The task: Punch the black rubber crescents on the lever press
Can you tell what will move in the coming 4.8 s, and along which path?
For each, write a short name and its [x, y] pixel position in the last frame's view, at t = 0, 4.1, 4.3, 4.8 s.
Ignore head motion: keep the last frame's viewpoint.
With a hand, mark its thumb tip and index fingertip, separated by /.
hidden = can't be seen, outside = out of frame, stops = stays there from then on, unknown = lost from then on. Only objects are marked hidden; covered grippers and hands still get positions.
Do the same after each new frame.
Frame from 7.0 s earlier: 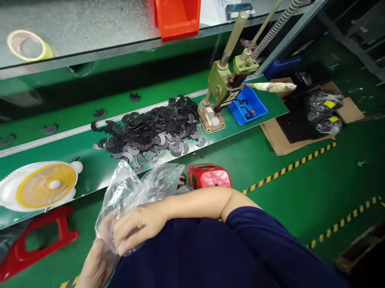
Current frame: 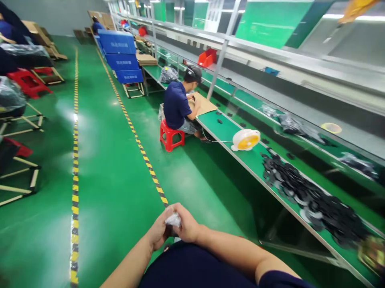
black rubber crescent: [219, 122] [221, 119] [217, 118] [209, 121]
left hand: [173, 207]/[178, 206] [222, 116]/[224, 118] [217, 115]/[219, 117] [209, 117]/[211, 118]
right hand: [175, 229]/[169, 213] [226, 142]/[224, 145] [226, 132]/[223, 134] [223, 118]/[225, 115]

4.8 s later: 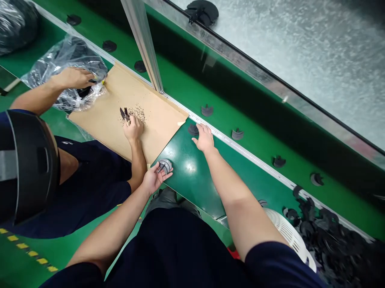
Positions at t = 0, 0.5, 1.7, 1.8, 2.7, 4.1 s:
black rubber crescent: [165, 166] [167, 167] [175, 164] [176, 164] [176, 157] [217, 208]
black rubber crescent: [193, 130] [193, 134] [213, 200] [216, 203] [224, 221] [245, 241]
left hand: [160, 162]/[166, 162] [161, 162]/[168, 162] [169, 160]/[177, 161] [169, 160]/[178, 161] [172, 164]/[173, 162] [219, 232]/[217, 221]
right hand: [194, 139]/[197, 125] [192, 138]/[195, 132] [206, 197]/[208, 195] [208, 200]/[210, 199] [214, 216]/[217, 219] [239, 246]/[238, 243]

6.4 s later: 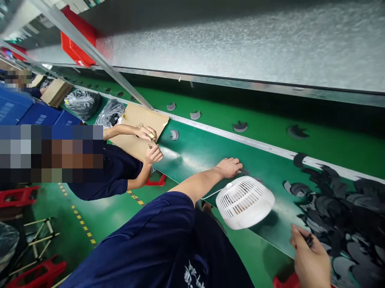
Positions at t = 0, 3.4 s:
left hand: [241, 172]/[240, 170] [326, 205]/[309, 188]

